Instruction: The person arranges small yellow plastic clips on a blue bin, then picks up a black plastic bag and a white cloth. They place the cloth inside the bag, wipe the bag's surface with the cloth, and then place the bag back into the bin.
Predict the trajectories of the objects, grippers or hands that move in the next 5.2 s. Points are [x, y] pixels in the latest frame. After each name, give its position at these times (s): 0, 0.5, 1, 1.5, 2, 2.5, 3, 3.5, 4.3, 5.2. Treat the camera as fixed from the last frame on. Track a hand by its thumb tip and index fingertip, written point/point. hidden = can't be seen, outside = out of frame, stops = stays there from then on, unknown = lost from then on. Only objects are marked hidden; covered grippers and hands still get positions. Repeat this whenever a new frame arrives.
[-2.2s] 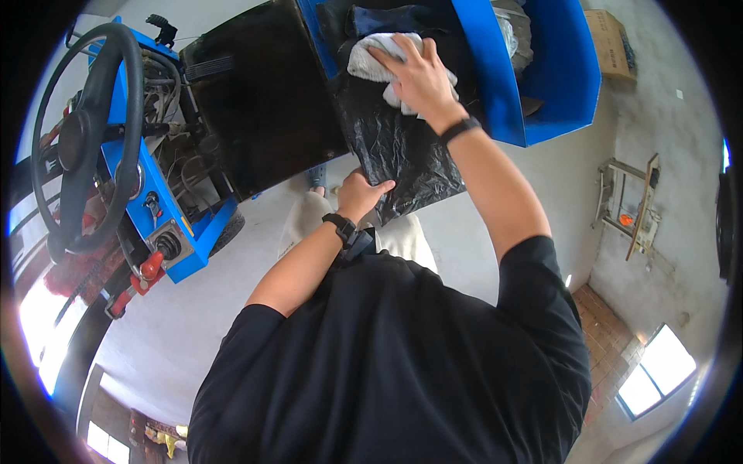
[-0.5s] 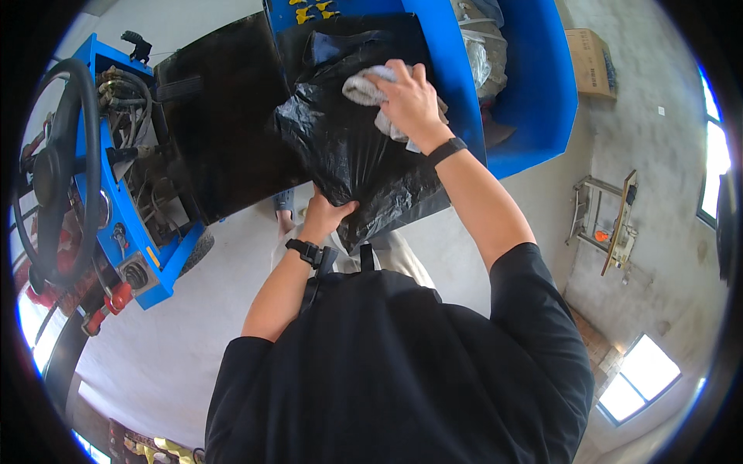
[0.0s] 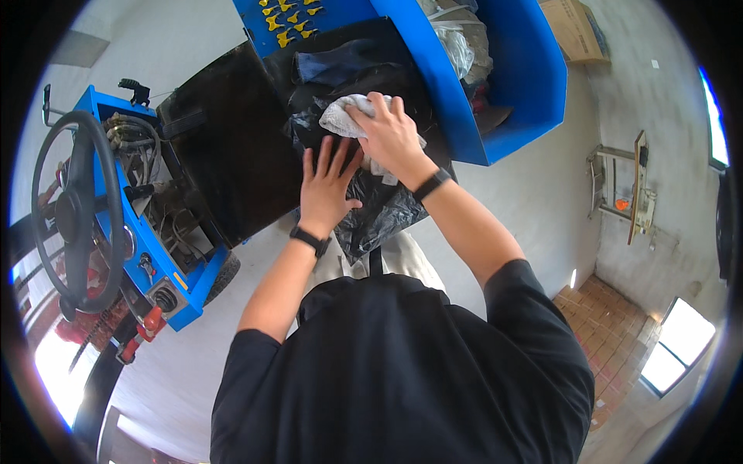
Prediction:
white cloth: [354, 123] [384, 141] [457, 214] [364, 230] [389, 136] [444, 204] [460, 285] [465, 262] [456, 223] [377, 127]
black plastic bag: [374, 180] [385, 170] [385, 170] [385, 170] [385, 170] [385, 170] [385, 170] [428, 235] [393, 203] [385, 195]
left hand: [357, 204]/[361, 150] [354, 184]/[358, 143] [363, 192]/[369, 140] [359, 181]/[363, 136] [362, 187]/[363, 138] [360, 186]/[364, 138] [375, 243]/[400, 206] [363, 279]/[385, 242] [337, 165]/[369, 135] [330, 169]/[362, 125]
right hand: [367, 137]/[349, 108] [389, 162]/[394, 125] [460, 219]/[473, 201] [365, 252]/[362, 224] [393, 156]/[395, 126] [448, 215]/[457, 192] [466, 285]/[466, 275] [472, 261]/[473, 247] [461, 240]/[473, 210] [385, 138]/[389, 123]

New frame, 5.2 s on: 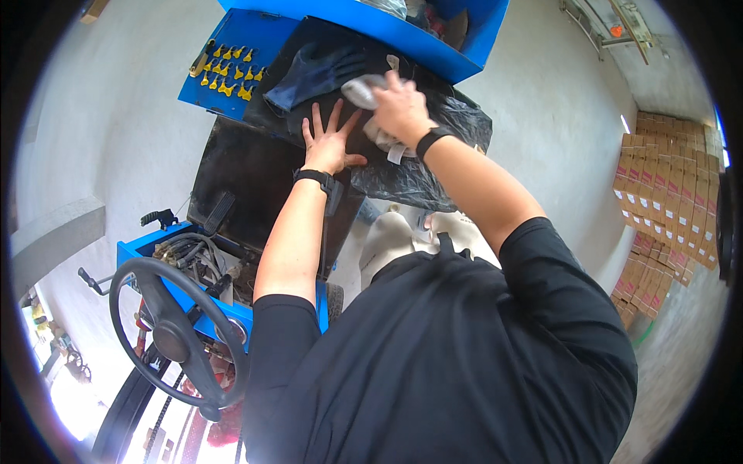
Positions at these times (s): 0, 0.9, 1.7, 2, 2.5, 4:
white cloth: [371, 104] [438, 115] [382, 159] [385, 165] [373, 148] [439, 125]
black plastic bag: [418, 151] [418, 151] [414, 128] [414, 126] [429, 126] [388, 136]
left hand: [361, 163]/[359, 111] [356, 148]/[364, 115] [352, 124]/[352, 101] [352, 127]/[354, 103] [345, 126]/[350, 102] [354, 135]/[338, 97]
right hand: [385, 108]/[378, 94] [451, 122]/[440, 93] [388, 172]/[369, 162] [388, 182]/[372, 175] [391, 160]/[383, 133] [447, 118]/[450, 108]

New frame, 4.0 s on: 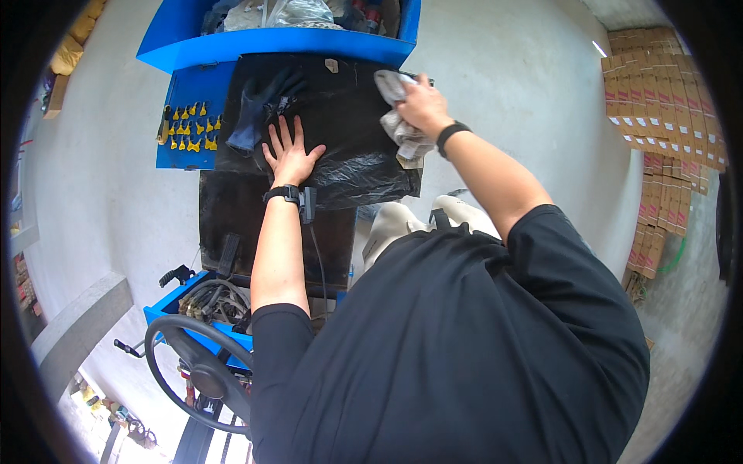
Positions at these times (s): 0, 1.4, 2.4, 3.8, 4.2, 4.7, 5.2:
white cloth: [399, 111] [481, 167] [419, 17] [419, 23] stops
black plastic bag: [348, 145] [348, 145] [348, 145] [434, 189] [530, 121] [531, 10] outside
right hand: [404, 103]/[405, 91] [491, 175]/[477, 161] [438, 30]/[422, 8] [533, 121]/[523, 116] [629, 83]/[623, 69] [597, 96]/[591, 89] outside

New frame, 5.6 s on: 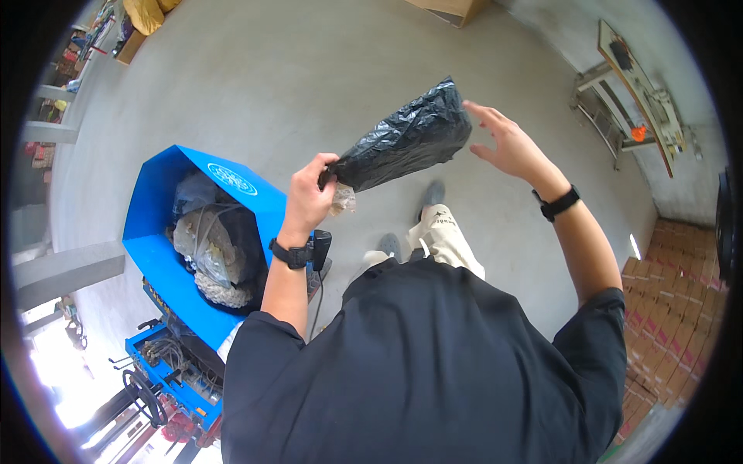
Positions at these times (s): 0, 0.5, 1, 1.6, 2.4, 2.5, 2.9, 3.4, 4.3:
black plastic bag: [401, 142] [298, 75] [218, 76] [166, 81] [95, 179] [81, 200] [71, 250] [77, 276] [138, 357]
left hand: [332, 165]/[335, 148] [256, 110]/[251, 109] [196, 126]/[190, 116] [166, 116]/[154, 122] [99, 182]/[93, 187] [93, 187]/[89, 195] [86, 234]/[85, 245] [97, 263]/[93, 277] [172, 320]/[175, 330]
right hand: [475, 131]/[466, 97] [349, 36]/[344, 38] [283, 18]/[276, 20] [197, 47]/[184, 47] [111, 162]/[111, 165] [104, 181]/[104, 184] [91, 231]/[92, 232] [91, 278]/[92, 279] [152, 376]/[154, 380]

